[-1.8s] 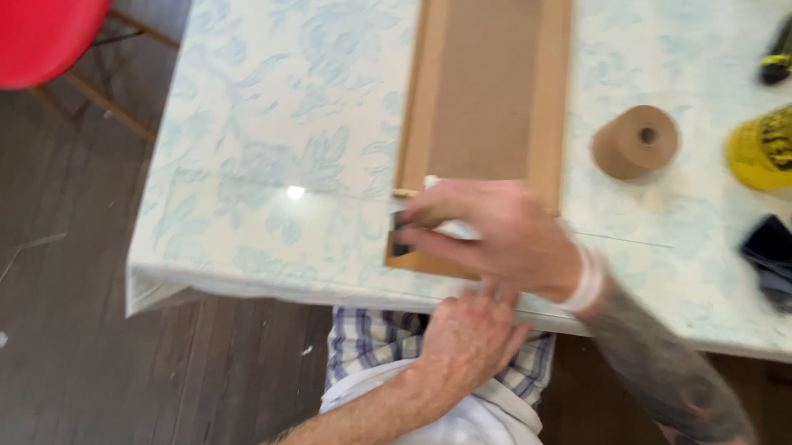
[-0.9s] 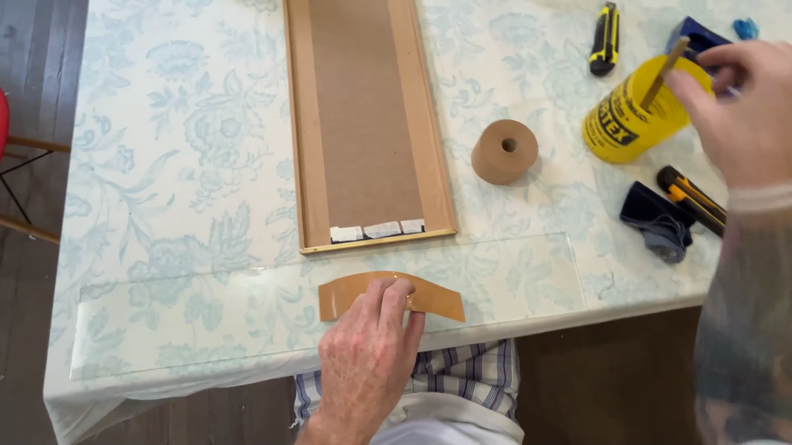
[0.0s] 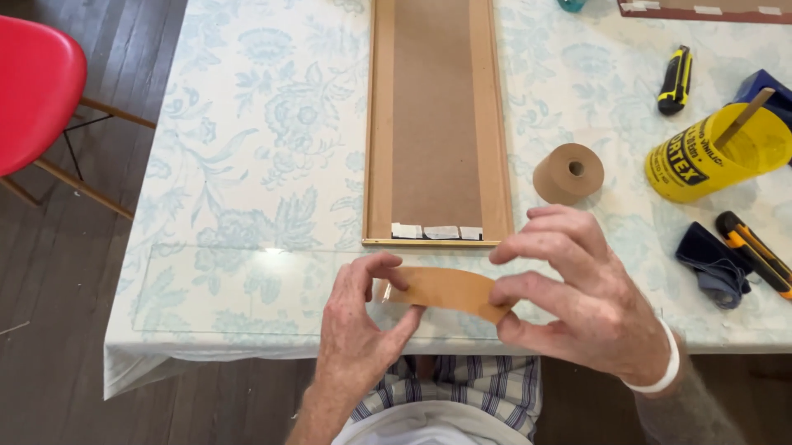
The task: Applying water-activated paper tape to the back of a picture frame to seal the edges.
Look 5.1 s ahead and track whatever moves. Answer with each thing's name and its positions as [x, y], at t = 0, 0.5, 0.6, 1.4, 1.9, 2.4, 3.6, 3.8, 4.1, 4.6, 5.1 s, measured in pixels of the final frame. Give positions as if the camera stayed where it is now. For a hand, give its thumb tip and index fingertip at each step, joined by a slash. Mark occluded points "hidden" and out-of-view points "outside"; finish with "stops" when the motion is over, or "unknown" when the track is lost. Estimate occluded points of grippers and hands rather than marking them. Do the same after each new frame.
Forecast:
strip of brown paper tape: [443, 289] [445, 262] [447, 254] [437, 231] stops
left hand: [413, 308]/[397, 264] [378, 284]/[370, 251] [375, 270]/[370, 231] [376, 235]/[379, 197] [373, 232]/[379, 196] [375, 231]/[380, 197] [371, 228]/[380, 202] [372, 232]/[381, 202] [375, 234]/[381, 201] [361, 243]/[357, 240] [357, 243]/[362, 244]
right hand: [489, 304]/[502, 298] [532, 269]/[537, 262] [526, 251]/[530, 248] [500, 233]/[505, 229] [500, 235]/[505, 228] [501, 239]/[507, 227] [506, 244]/[517, 231] [507, 242]/[519, 230] stops

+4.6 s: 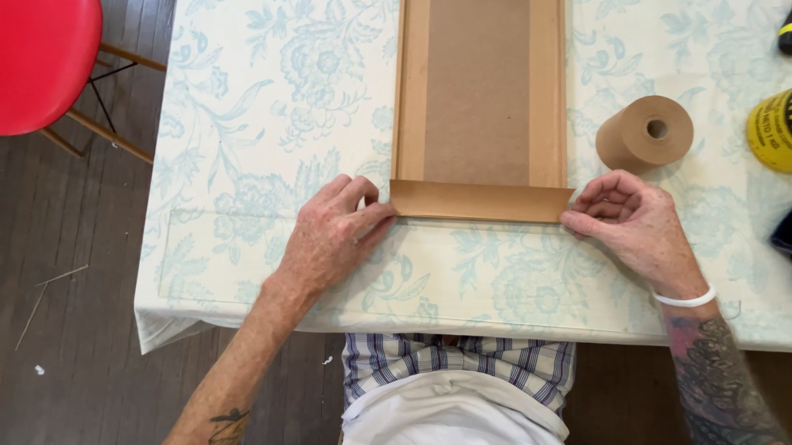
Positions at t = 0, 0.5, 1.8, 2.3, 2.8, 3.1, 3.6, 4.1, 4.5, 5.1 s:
roll of brown paper tape: [643, 133] [643, 133] [643, 133] [643, 133] [643, 133] [643, 133] [643, 133] [643, 133] [639, 136] [655, 119]
left hand: [392, 215]/[387, 211] [388, 215]/[392, 215] [387, 209]/[377, 222] [398, 234]/[403, 220] [422, 239]/[427, 222] [395, 235]/[401, 219] [404, 252]/[383, 231] [409, 230]/[387, 175] [368, 189]/[372, 165] [389, 139]/[382, 116]
right hand: [564, 219]/[581, 204] [562, 220]/[582, 197] [563, 222]/[587, 211] [505, 250]/[505, 235] [457, 254]/[438, 229] [530, 260]/[525, 230] [602, 254]/[613, 241] [555, 235]/[561, 196] [607, 176]/[709, 75] [571, 123]/[584, 85]

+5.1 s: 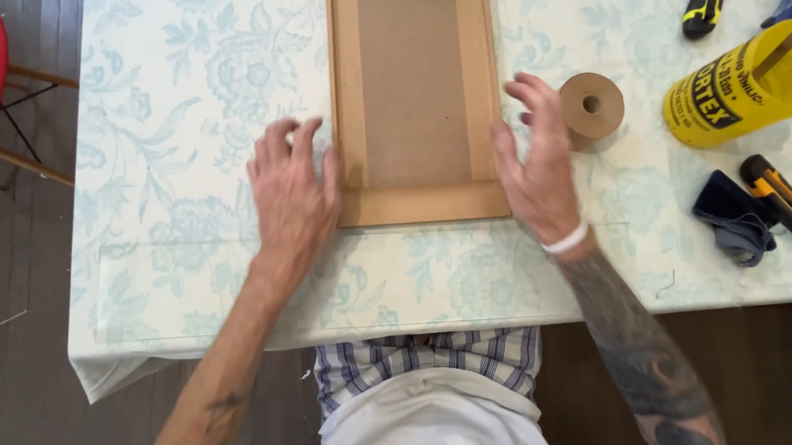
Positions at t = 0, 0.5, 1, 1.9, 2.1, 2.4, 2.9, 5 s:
orange and black utility knife: [768, 187] [768, 187] [768, 187] [768, 187] [768, 187] [768, 187] hidden [636, 224]
left hand: [330, 154]/[320, 130] [336, 140]/[323, 109] [341, 150]/[323, 114] [343, 267]/[333, 218] [344, 262]/[333, 218] [324, 167]/[310, 133] [332, 148]/[316, 105] [306, 227]/[300, 192]
right hand: [502, 125]/[510, 87] [496, 116]/[492, 88] [494, 128]/[498, 95] [452, 274]/[444, 219] [534, 254]/[543, 209] [510, 151]/[507, 132] [499, 123]/[497, 101] [687, 277]/[692, 216]

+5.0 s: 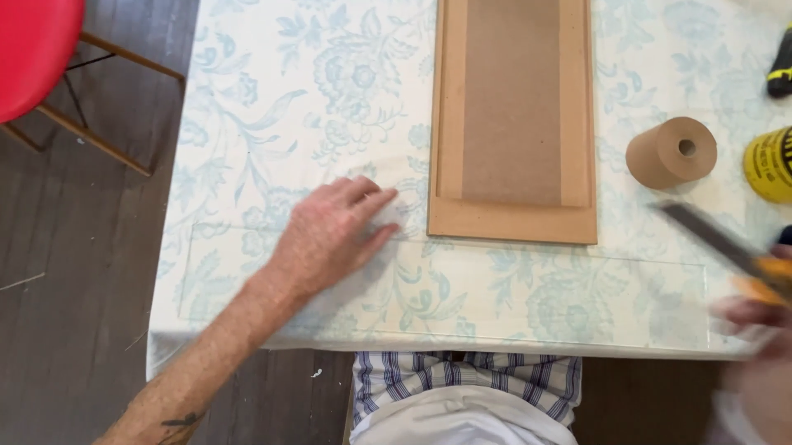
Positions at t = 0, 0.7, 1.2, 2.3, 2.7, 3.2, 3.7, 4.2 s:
orange and black utility knife: [767, 269] [423, 235] [412, 230] [412, 247] [414, 257] [414, 271] [413, 280] [618, 305]
left hand: [397, 229]/[395, 193] [435, 230]/[430, 191] [438, 221]/[428, 193] [432, 211]/[418, 195] [435, 212]/[413, 202] [432, 214]/[415, 201] [429, 221]/[422, 193] [504, 190]/[509, 195]
right hand: [773, 325]/[777, 265] [436, 263]/[454, 257] [428, 259]/[446, 254] [424, 274]/[441, 264] [424, 285]/[443, 274] [419, 306]/[440, 292] [419, 324]/[439, 313] [562, 329]/[587, 327]

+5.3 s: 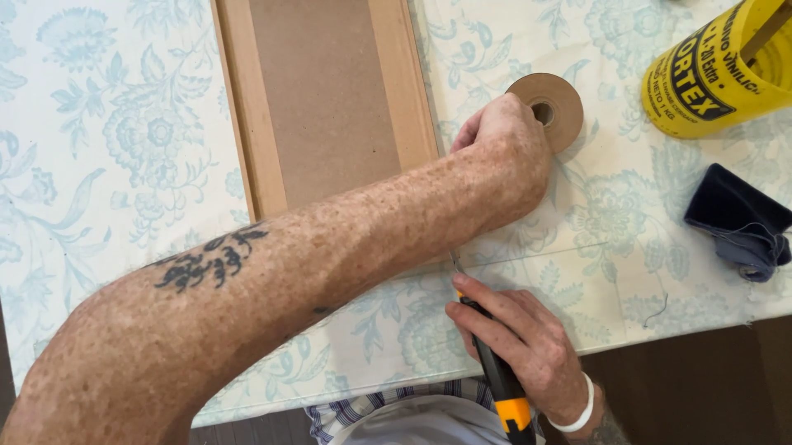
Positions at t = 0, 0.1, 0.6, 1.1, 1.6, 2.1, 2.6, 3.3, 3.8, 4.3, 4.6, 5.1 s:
orange and black utility knife: [497, 368] [497, 365] [503, 352] [487, 337] [480, 337] [485, 362] [492, 388] outside [627, 203] [604, 185] stops
left hand: [476, 202]/[469, 197] [478, 201]/[471, 197] [490, 210]/[482, 202] [500, 211]/[496, 203] [501, 213]/[497, 203] [497, 215]/[496, 203] [498, 215]/[497, 201] [442, 215]/[458, 190] [333, 284]/[321, 260] [260, 309]/[247, 305] [269, 294]/[266, 290] [262, 294]/[262, 301]
right hand: [464, 319]/[452, 304] [462, 315]/[454, 300] [460, 314]/[462, 291] [450, 304]/[463, 286] [447, 308]/[458, 293] [448, 333]/[461, 312] [449, 364]/[465, 338] [737, 292]/outside [605, 229]/[601, 189] [538, 261]/[534, 251] [437, 263]/[434, 254] [386, 271]/[383, 266]

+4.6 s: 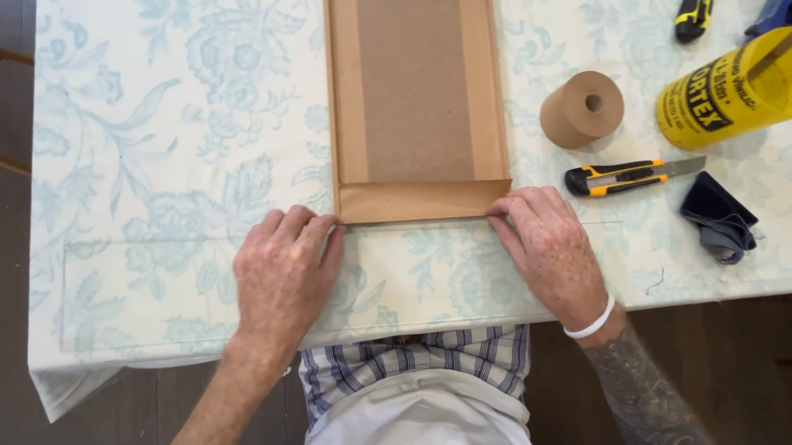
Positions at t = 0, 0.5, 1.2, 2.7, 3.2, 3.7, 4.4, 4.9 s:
strip of brown paper tape: [423, 201] [427, 201] [438, 200] [415, 206] [411, 210] [419, 217] [387, 220] [422, 216]
left hand: [335, 230]/[337, 224] [329, 230]/[330, 235] [332, 230]/[328, 236] [338, 236]/[336, 232] [338, 235]/[334, 234] [339, 230]/[330, 231] [360, 231]/[349, 234] [346, 234]/[338, 232]
right hand: [492, 221]/[491, 212] [447, 223]/[446, 217] [362, 233]/[356, 224] [405, 237]/[398, 224] [420, 236]/[416, 222] [497, 215]/[495, 215] [404, 235]/[400, 222] [498, 212]/[500, 215]

